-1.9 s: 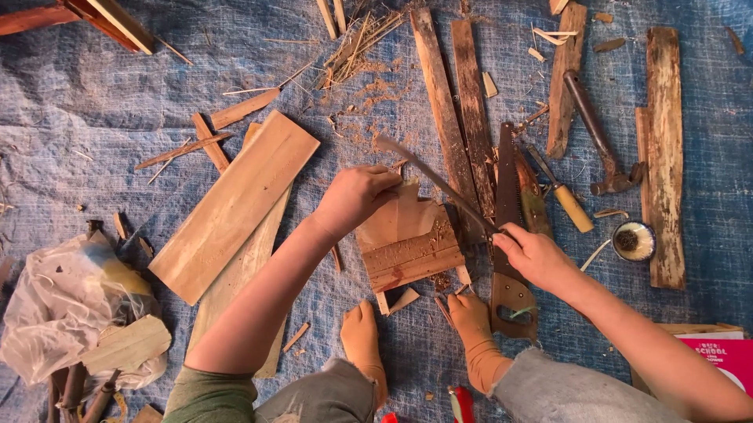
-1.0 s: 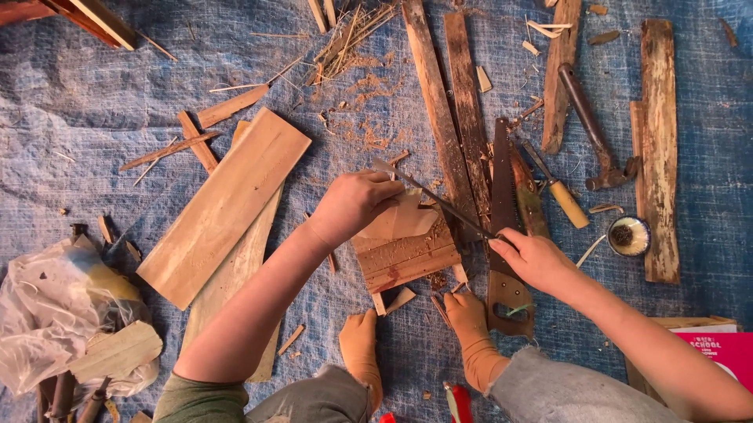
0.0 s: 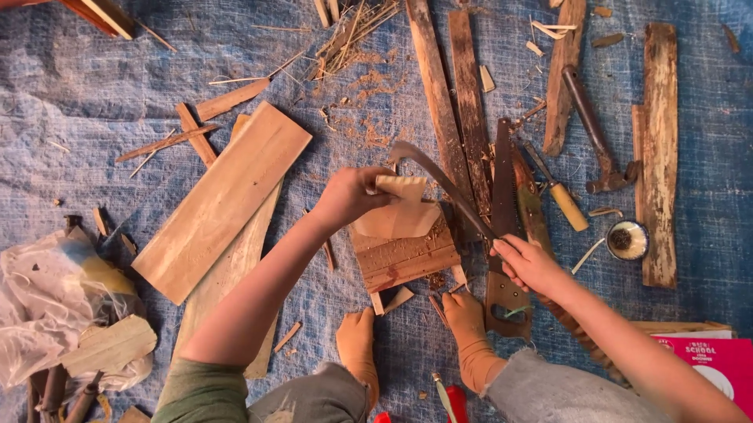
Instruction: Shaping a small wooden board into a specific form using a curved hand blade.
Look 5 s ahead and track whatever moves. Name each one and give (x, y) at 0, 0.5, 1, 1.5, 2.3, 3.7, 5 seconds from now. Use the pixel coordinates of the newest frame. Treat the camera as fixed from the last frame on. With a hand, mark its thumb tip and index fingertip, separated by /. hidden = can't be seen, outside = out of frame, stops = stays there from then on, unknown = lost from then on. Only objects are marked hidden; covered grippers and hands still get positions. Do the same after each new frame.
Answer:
curved billhook blade: (468, 211) (466, 203) (452, 214) (440, 220) (446, 214) (446, 220) (459, 203)
small paddle-shaped wooden board: (400, 209) (390, 203) (388, 205) (385, 207) (383, 207) (381, 208) (394, 228)
left hand: (390, 201)/(394, 178) (370, 207)/(373, 190) (361, 214)/(357, 201) (357, 215)/(354, 202) (354, 211)/(352, 203) (342, 200)/(351, 196) (362, 208)/(366, 202)
right hand: (499, 244)/(495, 255) (494, 242)/(488, 254) (485, 255)/(482, 269) (473, 258)/(473, 270) (472, 252)/(471, 266) (476, 258)/(474, 271) (471, 265)/(480, 261)

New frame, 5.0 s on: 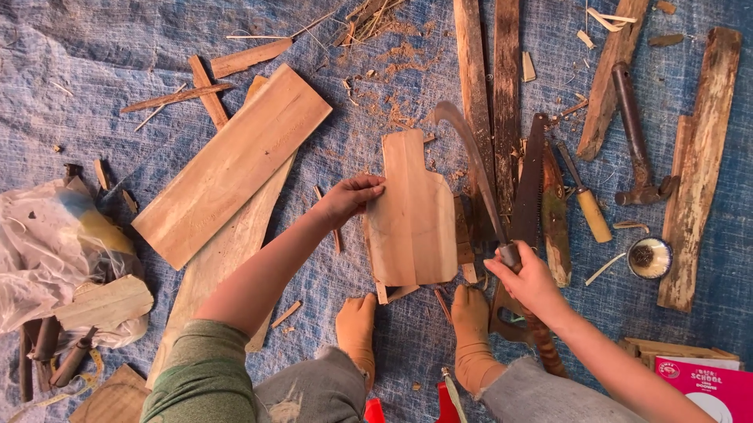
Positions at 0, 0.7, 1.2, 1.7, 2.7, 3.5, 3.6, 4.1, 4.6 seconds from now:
curved billhook blade: (488, 200) (501, 183) (455, 187) (467, 190) (472, 220) (476, 210) stops
small paddle-shaped wooden board: (412, 214) (442, 236) (430, 235) (406, 246) (421, 231) (418, 232) (415, 233) (404, 229) (393, 223)
chisel with yellow wooden handle: (585, 199) (585, 199) (585, 199) (585, 199) (585, 199) (585, 199) (593, 180) (598, 185) (503, 246)
left hand: (382, 189)/(386, 183) (418, 223)/(414, 193) (467, 289)/(435, 231) (395, 288)/(419, 253) (411, 280)/(429, 235) (418, 280)/(419, 212) (417, 278)/(417, 211) (411, 272)/(397, 204) (406, 261)/(384, 201)
right hand: (488, 264)/(498, 260) (478, 260)/(489, 251) (455, 258)/(462, 251) (496, 247)/(487, 257) (493, 264)/(488, 281) (525, 247)/(535, 252) (581, 203)/(582, 199) (594, 209)/(597, 202) (493, 253)/(494, 232)

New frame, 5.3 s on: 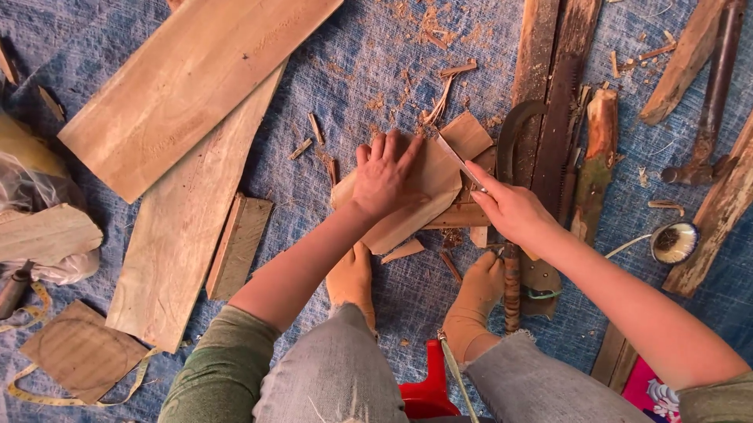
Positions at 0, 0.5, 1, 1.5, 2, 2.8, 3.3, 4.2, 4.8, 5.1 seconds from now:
chisel with yellow wooden handle: (488, 194) (479, 190) (475, 188) (480, 195) (477, 194) (473, 192) (475, 196) (487, 211) (538, 229) (622, 228)
left hand: (421, 201)/(421, 133) (423, 200)/(424, 134) (422, 200)/(429, 134) (422, 200)/(429, 136) (424, 202)/(431, 138) (425, 202)/(432, 137) (425, 202)/(431, 136) (422, 201)/(430, 136) (424, 203)/(412, 126) (428, 207)/(407, 125)
right hand: (478, 198)/(467, 165) (474, 198)/(462, 163) (476, 199)/(462, 166) (478, 207)/(464, 172) (476, 203)/(463, 169) (473, 205)/(463, 174) (475, 209)/(466, 179) (494, 233)/(485, 205) (534, 232)/(544, 204) (607, 234)/(639, 214)

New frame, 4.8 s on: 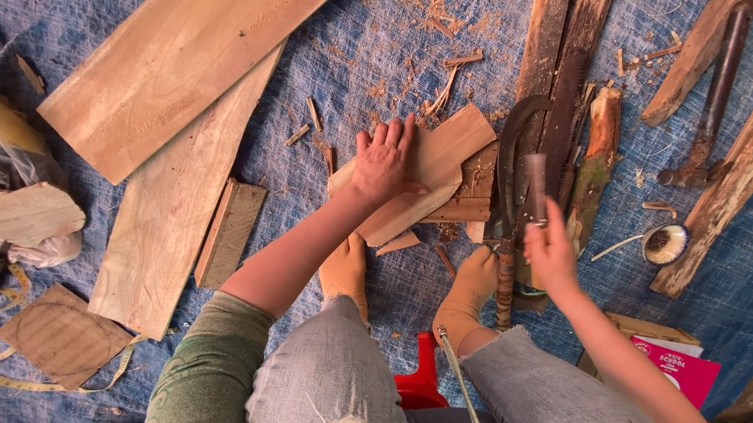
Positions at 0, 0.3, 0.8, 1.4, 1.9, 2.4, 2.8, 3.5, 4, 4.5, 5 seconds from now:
curved billhook blade: (506, 192) (506, 192) (506, 192) (558, 187) (618, 186) (617, 184) (632, 189) (695, 211) (645, 216) (635, 205) (644, 196)
small paddle-shaped wooden board: (411, 176) (409, 177) (411, 174) (409, 167) (412, 139) (442, 110) (446, 109) (459, 112) (461, 134) (460, 147) (458, 150)
chisel with yellow wooden handle: (539, 223) (620, 223) (621, 216) stops
left hand: (422, 193)/(413, 113) (426, 197)/(407, 112) (420, 193)/(406, 109) (406, 122)/(400, 92) (439, 68)/(434, 66) (395, 31)/(387, 31) (396, 31)/(396, 24) (420, 63)/(425, 42) (429, 106)/(424, 91) (427, 128)/(417, 123) (430, 132)/(416, 128)
right hand: (532, 225)/(543, 196) (602, 227)/(635, 208) (511, 239)/(535, 214) (500, 236)/(508, 218) (518, 214)/(509, 223) (521, 211)/(506, 222) (532, 210)/(505, 216) (534, 211)/(524, 191) (517, 216)/(509, 197) (506, 217)/(503, 210) (509, 214)/(505, 213)

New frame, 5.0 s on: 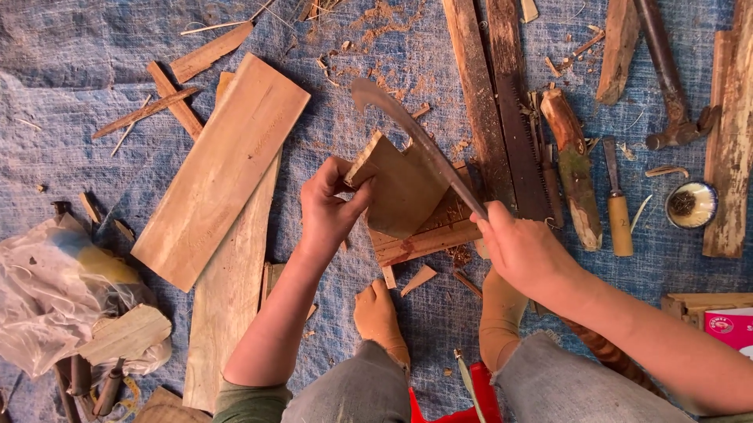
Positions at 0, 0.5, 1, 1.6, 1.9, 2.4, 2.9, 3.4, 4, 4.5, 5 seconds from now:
curved billhook blade: (445, 170) (445, 168) (450, 181) (450, 181) (467, 150) (461, 159) (450, 186) (458, 185) (456, 175) (455, 183) (438, 184)
left hand: (372, 180)/(358, 180) (377, 181)/(359, 182) (386, 183)/(365, 187) (389, 183)/(373, 183) (389, 181)/(372, 182) (390, 181)/(370, 182) (394, 185)/(374, 184) (394, 201)/(383, 199) (394, 204)/(376, 211) (375, 205)/(370, 198) (390, 205)/(383, 206)
right hand: (482, 226)/(488, 226) (483, 226)/(487, 223) (483, 231)/(489, 239) (483, 233)/(491, 226) (497, 217)/(504, 210) (489, 221)/(499, 207) (483, 233)/(485, 219) (492, 234)/(492, 229) (495, 229)/(493, 225) (491, 233)/(487, 249) (482, 235)/(481, 235)

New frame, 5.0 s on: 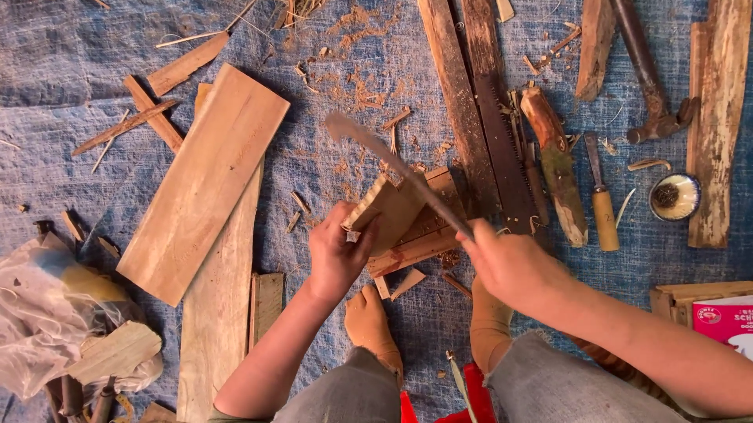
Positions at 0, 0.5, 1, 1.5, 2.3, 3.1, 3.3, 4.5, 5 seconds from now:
curved billhook blade: (426, 192) (422, 201) (464, 168) (439, 172) (439, 200) (436, 199) (436, 178) (431, 188) (436, 188)
small paddle-shaped wooden board: (388, 211) (390, 220) (402, 243) (420, 237) (392, 207) (393, 207) (393, 209) (401, 205) (406, 202)
left hand: (377, 217)/(370, 218) (381, 223)/(366, 229) (363, 204)/(359, 200) (468, 280)/(416, 209) (363, 235)/(363, 226) (359, 230)/(364, 221) (359, 231)/(366, 223) (370, 236)/(375, 227) (381, 239)/(384, 230)
right hand: (471, 243)/(471, 241) (466, 252)/(470, 247) (478, 238)/(475, 217) (449, 223)/(457, 226) (475, 242)/(481, 243) (469, 235)/(478, 231) (469, 228)/(481, 219) (459, 231)/(470, 218) (469, 231)/(479, 218)

